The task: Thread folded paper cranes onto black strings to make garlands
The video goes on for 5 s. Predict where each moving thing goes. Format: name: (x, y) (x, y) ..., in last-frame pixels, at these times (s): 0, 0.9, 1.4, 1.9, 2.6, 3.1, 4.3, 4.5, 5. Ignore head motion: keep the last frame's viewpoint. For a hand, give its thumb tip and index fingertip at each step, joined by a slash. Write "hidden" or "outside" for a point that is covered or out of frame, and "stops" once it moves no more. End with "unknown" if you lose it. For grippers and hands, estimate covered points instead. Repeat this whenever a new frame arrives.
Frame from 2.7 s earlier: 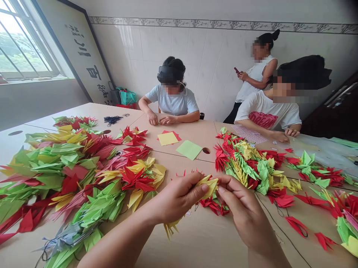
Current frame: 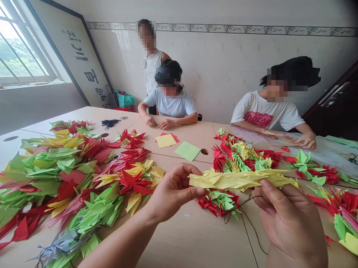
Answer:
tightly stacked yellow paper crane garland: (241, 179) (238, 181) (227, 194) (196, 246) (205, 266) (206, 264) (200, 256) (196, 254) (188, 260)
left hand: (204, 190)/(199, 177) (204, 189)/(202, 174) (212, 212)/(209, 188) (182, 254)/(182, 237) outside/(202, 256) outside/(205, 249) (203, 264)/(197, 258) (199, 261)/(193, 257) outside/(184, 230)
right hand: (259, 180)/(272, 199) (251, 182)/(254, 191) (244, 203)/(238, 196) (209, 262)/(203, 253) outside outside/(201, 244) (240, 258)/outside (267, 251)/(269, 260) outside/(205, 246)

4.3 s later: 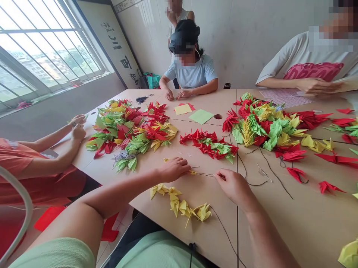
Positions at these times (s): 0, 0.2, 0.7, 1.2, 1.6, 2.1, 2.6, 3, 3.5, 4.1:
tightly stacked yellow paper crane garland: (190, 171) (188, 170) (180, 169) (183, 169) (176, 167) (170, 166) (176, 167) (178, 168) (180, 171) (186, 162)
left hand: (190, 172)/(189, 173) (188, 171)/(186, 172) (174, 176)/(180, 156) (174, 169)/(177, 164) (173, 169)/(179, 162) (166, 167)/(173, 162) (169, 166)/(171, 164) (171, 168)/(175, 163) (175, 170)/(179, 168) (186, 157)/(191, 153)
right hand: (216, 174)/(216, 181) (242, 176)/(242, 181) (191, 177)/(192, 164) (190, 177)/(191, 166) (180, 184)/(178, 164) (177, 185)/(172, 165) (178, 174)/(181, 163) (179, 177)/(184, 160) (184, 175)/(186, 170) (192, 168)/(193, 171)

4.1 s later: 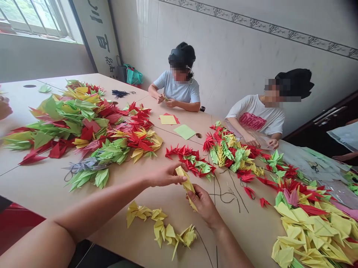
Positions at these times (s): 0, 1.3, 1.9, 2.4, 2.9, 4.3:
tightly stacked yellow paper crane garland: (187, 185) (229, 141) (226, 141) (230, 141) stops
loosely strung yellow paper crane garland: (162, 227) (162, 227) (162, 227) (162, 227) (162, 227) (174, 207)
left hand: (188, 179)/(188, 174) (182, 165)/(185, 172) (181, 164)/(184, 172) (182, 169)/(185, 174) (184, 176)/(186, 177) (161, 188)/(172, 182)
right hand: (188, 190)/(184, 192) (222, 143)/(225, 144) (220, 145)/(223, 144) (236, 249)/(245, 241) (228, 252)/(231, 244) (203, 216)/(198, 219)

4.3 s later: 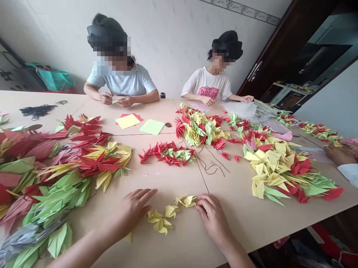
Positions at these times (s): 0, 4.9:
left hand: (149, 205)/(159, 191) (174, 234)/(176, 198)

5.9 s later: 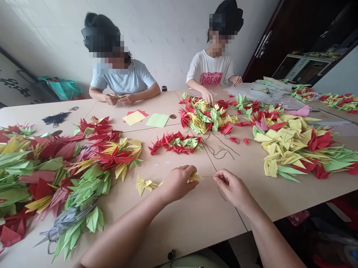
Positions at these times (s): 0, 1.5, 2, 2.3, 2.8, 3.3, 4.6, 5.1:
loosely strung yellow paper crane garland: (165, 182) (169, 156) (166, 159) (170, 161) (163, 155) (161, 155) (158, 156) (159, 151)
left hand: (197, 181)/(195, 176) (170, 149)/(183, 149) (168, 147)/(182, 148) (167, 146)/(179, 149) (161, 141)/(170, 139) (159, 140)/(161, 138) (159, 140)/(165, 139) (159, 138)/(159, 140)
right hand: (213, 177)/(214, 182) (187, 126)/(189, 132) unknown

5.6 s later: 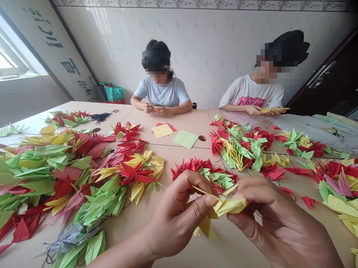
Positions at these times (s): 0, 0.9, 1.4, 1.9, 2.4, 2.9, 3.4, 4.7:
loosely strung yellow paper crane garland: (215, 210) (218, 220) (219, 221) (217, 216) (203, 215) (207, 212) (207, 214) (204, 210)
left hand: (212, 198)/(209, 200) (221, 226)/(220, 231) (231, 232)/(221, 232) (232, 236)/(215, 202) (218, 196)/(209, 195) (221, 199)/(213, 200) (220, 199)/(207, 196) (216, 191)/(205, 184)
right hand: (229, 209)/(238, 211) (231, 219)/(235, 224) (231, 220)/(234, 217) (242, 207)/(236, 210) (225, 206)/(223, 194) (218, 196)/(221, 203) (216, 196)/(223, 212) (214, 187)/(221, 207)

